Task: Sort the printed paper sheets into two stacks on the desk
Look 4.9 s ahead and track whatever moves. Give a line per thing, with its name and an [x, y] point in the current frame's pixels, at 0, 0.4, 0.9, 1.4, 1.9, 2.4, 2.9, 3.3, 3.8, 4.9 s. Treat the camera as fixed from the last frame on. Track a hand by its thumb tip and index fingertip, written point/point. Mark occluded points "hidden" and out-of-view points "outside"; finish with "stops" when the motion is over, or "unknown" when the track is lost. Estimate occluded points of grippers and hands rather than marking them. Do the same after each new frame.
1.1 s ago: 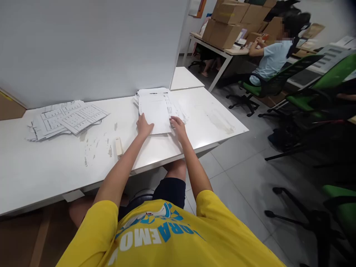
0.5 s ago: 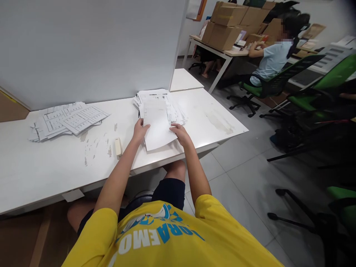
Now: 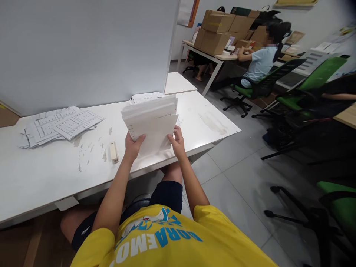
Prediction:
blank-backed bunch of white sheets: [151, 126] [157, 139] [156, 137] [151, 136] [153, 146] [141, 172] [139, 171] [138, 173] [139, 168] [129, 169]
left hand: [145, 134]/[140, 127] [148, 139]/[142, 133] [143, 135]/[136, 125] [144, 138]/[136, 126] [143, 147]/[143, 144] [129, 162]/[128, 161] [120, 157]/[118, 143] [119, 156]/[117, 142] [115, 155]/[118, 145] [109, 174]/[114, 169]
right hand: [169, 134]/[169, 133] [168, 140]/[165, 139] [166, 141]/[165, 139] [164, 145]/[163, 141] [165, 156]/[164, 152] [144, 185]/[140, 177] [134, 181]/[133, 183] [134, 181]/[133, 186] [133, 176]/[131, 178] [131, 194]/[130, 175]

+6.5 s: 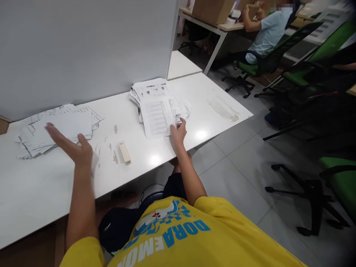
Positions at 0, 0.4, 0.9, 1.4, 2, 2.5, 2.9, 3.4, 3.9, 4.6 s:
sheets printed with a striped table: [159, 117] [170, 136] [167, 143] [152, 136] [153, 144] [151, 180] [158, 166] [155, 165] [156, 162] [155, 166]
left hand: [85, 135]/[53, 126] [156, 144]/[143, 139] [159, 149]/[158, 142] [148, 145]/[128, 132] [141, 151]/[133, 143] [141, 165]/[142, 160] [119, 152]/[119, 145] [125, 155]/[124, 145] [126, 157]/[124, 146] [124, 154]/[122, 146]
right hand: [171, 125]/[178, 118] [185, 145]/[183, 140] [181, 150]/[178, 144] [172, 143]/[173, 136] [170, 148]/[167, 140] [165, 191]/[165, 187] [160, 180]/[163, 184] [155, 180]/[160, 185] [154, 177]/[159, 183] [158, 179]/[159, 183]

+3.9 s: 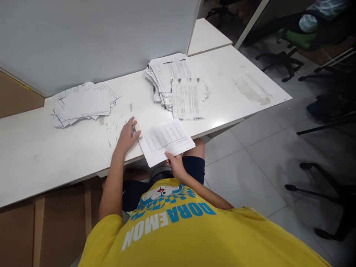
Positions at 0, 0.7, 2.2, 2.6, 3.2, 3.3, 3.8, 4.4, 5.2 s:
sheets printed with a striped table: [166, 141] [165, 145] [89, 94] stops
printed sheets with black-smudged edges: [187, 99] [187, 99] [185, 98] [181, 97] [173, 83] [176, 85] [179, 129] [176, 149] [155, 115]
left hand: [139, 132]/[137, 122] [137, 129]/[135, 122] [96, 110]/[97, 105] [107, 115]/[105, 106] [103, 115]/[96, 103] [102, 114]/[97, 103] [173, 163]/[178, 159] [171, 157]/[169, 153] [146, 127]/[137, 122]
right hand: [164, 151]/[168, 158] [168, 153]/[168, 158] [193, 115]/[197, 107] [195, 104]/[198, 95] [185, 89]/[188, 85] [190, 91]/[192, 89] [193, 136]/[194, 127] [190, 149]/[183, 139] [172, 125]/[167, 120]

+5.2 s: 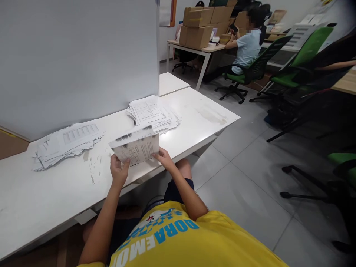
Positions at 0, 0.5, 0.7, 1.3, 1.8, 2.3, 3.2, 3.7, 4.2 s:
printed sheets with black-smudged edges: [135, 147] [135, 150] [135, 153] [149, 176] [159, 175] [161, 172] [149, 169] [151, 164] [150, 164]
small cream stapler: [121, 161] [121, 161] [121, 161] [121, 161] [121, 161] [121, 161] [121, 161] [121, 161] [128, 162]
left hand: [128, 158]/[121, 155] [130, 160]/[119, 151] [128, 160]/[118, 152] [139, 162]/[138, 156] [145, 177]/[145, 168] [111, 195]/[106, 184] [107, 198]/[108, 180] [133, 199]/[123, 184] [133, 144]/[126, 137]
right hand: [152, 153]/[148, 149] [154, 152]/[151, 148] [154, 152]/[151, 148] [162, 179]/[154, 173] [168, 179]/[163, 174] [166, 178]/[166, 179] [151, 179]/[153, 182] [152, 176]/[154, 180] [150, 176]/[152, 179]

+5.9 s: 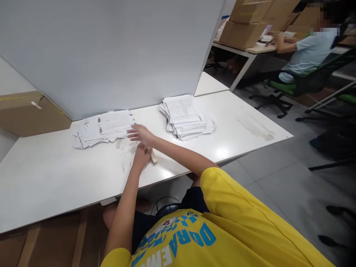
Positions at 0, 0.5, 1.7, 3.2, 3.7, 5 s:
sheets printed with four grids: [182, 110] [188, 108] [184, 153] [181, 171] [182, 174] [182, 158]
left hand: [149, 148]/[149, 142] [147, 145]/[148, 142] [176, 147]/[174, 144] [148, 149]/[147, 142] [158, 155]/[160, 151] [158, 158]/[159, 147]
right hand: [129, 123]/[130, 126] [196, 122]/[190, 117] [200, 176]/[194, 166] [188, 183]/[194, 194] [188, 185]/[194, 196] [193, 176]/[196, 183]

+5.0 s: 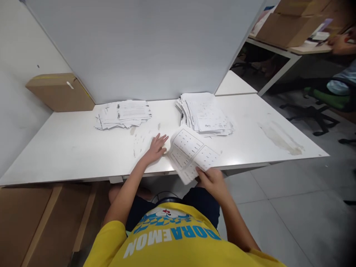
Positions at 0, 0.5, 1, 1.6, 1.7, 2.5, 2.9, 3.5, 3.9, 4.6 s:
sheets printed with four grids: [191, 154] [135, 119] [122, 111] stops
sheets with handwritten scribbles: [205, 112] [205, 112] [205, 112] [208, 109] [208, 108] [196, 158] [200, 164] [185, 170] [181, 177] [189, 170]
left hand: [168, 148]/[170, 139] [166, 149]/[167, 141] [167, 150]/[170, 139] [162, 140]/[164, 133] [161, 140]/[161, 134] [189, 162]/[189, 157] [193, 155]/[195, 152] [167, 162]/[166, 160] [161, 162]/[159, 160] [162, 162]/[159, 152]
right hand: [199, 171]/[201, 178] [135, 126]/[135, 131] [148, 147]/[144, 140] [209, 127]/[205, 126] [210, 129]/[206, 128] [214, 161]/[214, 153] [211, 170]/[208, 163] [203, 171]/[197, 166] [206, 168]/[202, 164] [206, 167]/[203, 157]

